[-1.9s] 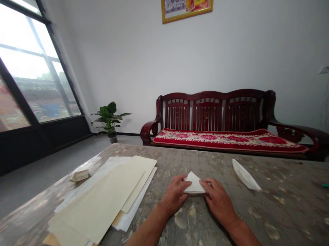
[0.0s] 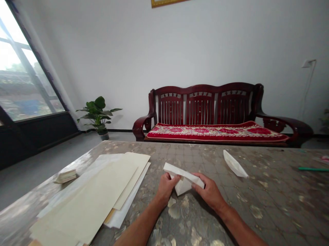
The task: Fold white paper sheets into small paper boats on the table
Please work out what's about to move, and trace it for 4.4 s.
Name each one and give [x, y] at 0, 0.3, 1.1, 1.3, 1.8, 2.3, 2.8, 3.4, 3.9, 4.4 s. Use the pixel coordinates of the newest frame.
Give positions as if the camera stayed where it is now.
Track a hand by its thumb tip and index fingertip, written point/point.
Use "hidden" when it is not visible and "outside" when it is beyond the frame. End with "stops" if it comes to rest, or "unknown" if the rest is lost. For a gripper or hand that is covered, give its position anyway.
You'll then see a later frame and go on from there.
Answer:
left hand: [181, 175]/[181, 176] [182, 179]/[181, 181] [186, 183]/[185, 184] [185, 182]/[185, 183] [190, 191]/[191, 186] [186, 184]/[184, 185] [184, 181]/[181, 185] [183, 181]/[179, 179] [185, 177]/[183, 174] [179, 180]/[180, 177]
right hand: [193, 184]/[191, 175] [200, 175]/[190, 174] [192, 184]/[188, 176] [196, 179]/[190, 180] [193, 183]/[193, 184] [192, 183]/[194, 186] [195, 181]/[193, 183] [192, 182]/[193, 185] [192, 182]/[190, 182] [187, 187]/[188, 187]

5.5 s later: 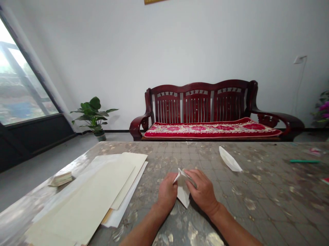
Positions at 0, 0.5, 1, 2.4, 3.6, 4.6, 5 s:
white paper being folded: [182, 187] [183, 189] [184, 192] [188, 190] [182, 174] [187, 183] [187, 184]
left hand: [175, 181]/[182, 177] [175, 184]/[183, 177] [180, 184]/[182, 174] [183, 184]/[188, 180] [182, 178]/[183, 175] [183, 181]/[184, 176] [179, 178]/[183, 174]
right hand: [189, 179]/[184, 172] [193, 183]/[181, 178] [190, 182]/[182, 181] [194, 178]/[189, 179] [188, 176]/[186, 176] [190, 175]/[185, 172] [189, 175]/[185, 173]

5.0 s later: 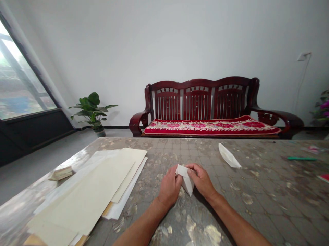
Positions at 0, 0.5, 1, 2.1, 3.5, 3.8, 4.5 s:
left hand: [179, 173]/[182, 169] [179, 173]/[182, 169] [180, 176]/[182, 167] [176, 175]/[175, 165] [187, 188]/[185, 181] [187, 188]/[188, 175] [191, 188]/[190, 178]
right hand: [188, 170]/[185, 168] [186, 173]/[185, 171] [185, 174]/[185, 173] [191, 178]/[185, 169] [194, 171]/[190, 171] [196, 173]/[189, 171] [196, 176]/[187, 174]

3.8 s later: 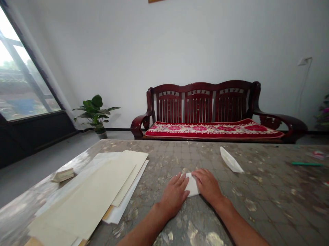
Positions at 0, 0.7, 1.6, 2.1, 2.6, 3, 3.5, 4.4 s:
left hand: [188, 193]/[189, 179] [192, 193]/[192, 182] [191, 194]/[192, 180] [190, 194]/[192, 182] [188, 193]/[190, 180] [185, 186]/[190, 180] [182, 182]/[187, 181] [182, 185]/[184, 185]
right hand: [198, 178]/[190, 175] [197, 180]/[188, 178] [196, 178]/[188, 173] [196, 178]/[188, 170] [197, 178]/[193, 168] [204, 177]/[199, 170] [198, 190]/[193, 184] [200, 181]/[198, 183]

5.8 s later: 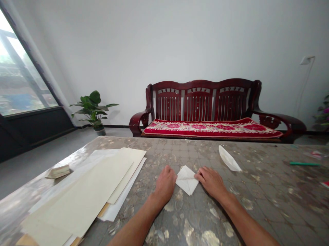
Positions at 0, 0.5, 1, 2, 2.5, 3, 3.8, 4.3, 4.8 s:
white paper being folded: [187, 180] [187, 180] [187, 180] [190, 181] [190, 180] [189, 180] [187, 182] [187, 168] [191, 176]
left hand: [175, 175]/[175, 179] [175, 175]/[174, 178] [174, 176]/[175, 178] [188, 187]/[193, 176] [189, 190]/[191, 177] [187, 182]/[189, 181] [185, 179]/[190, 170] [187, 169]/[184, 165] [185, 174]/[188, 172]
right hand: [196, 174]/[199, 178] [196, 174]/[200, 177] [196, 174]/[200, 178] [195, 174]/[199, 176] [199, 173]/[201, 175] [197, 174]/[200, 174] [202, 172]/[202, 174] [198, 172]/[198, 165] [199, 174]/[198, 177]

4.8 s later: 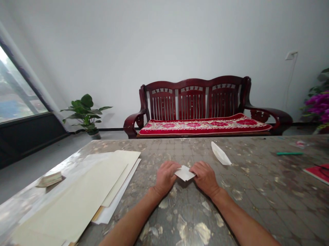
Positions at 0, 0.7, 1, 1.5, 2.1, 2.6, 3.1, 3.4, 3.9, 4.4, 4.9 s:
left hand: [178, 172]/[181, 170] [181, 181]/[183, 177] [178, 175]/[178, 180] [175, 171]/[174, 177] [174, 173]/[172, 175] [176, 173]/[180, 172] [181, 177]/[185, 170] [185, 182]/[186, 169] [185, 184]/[186, 170] [187, 175]/[189, 165] [186, 176]/[186, 165]
right hand: [192, 171]/[191, 174] [191, 178]/[190, 181] [190, 174]/[192, 177] [191, 170]/[193, 174] [191, 171]/[193, 173] [192, 172]/[190, 171] [190, 173]/[190, 175] [189, 177]/[184, 174] [189, 184]/[187, 170] [188, 186]/[187, 170] unknown

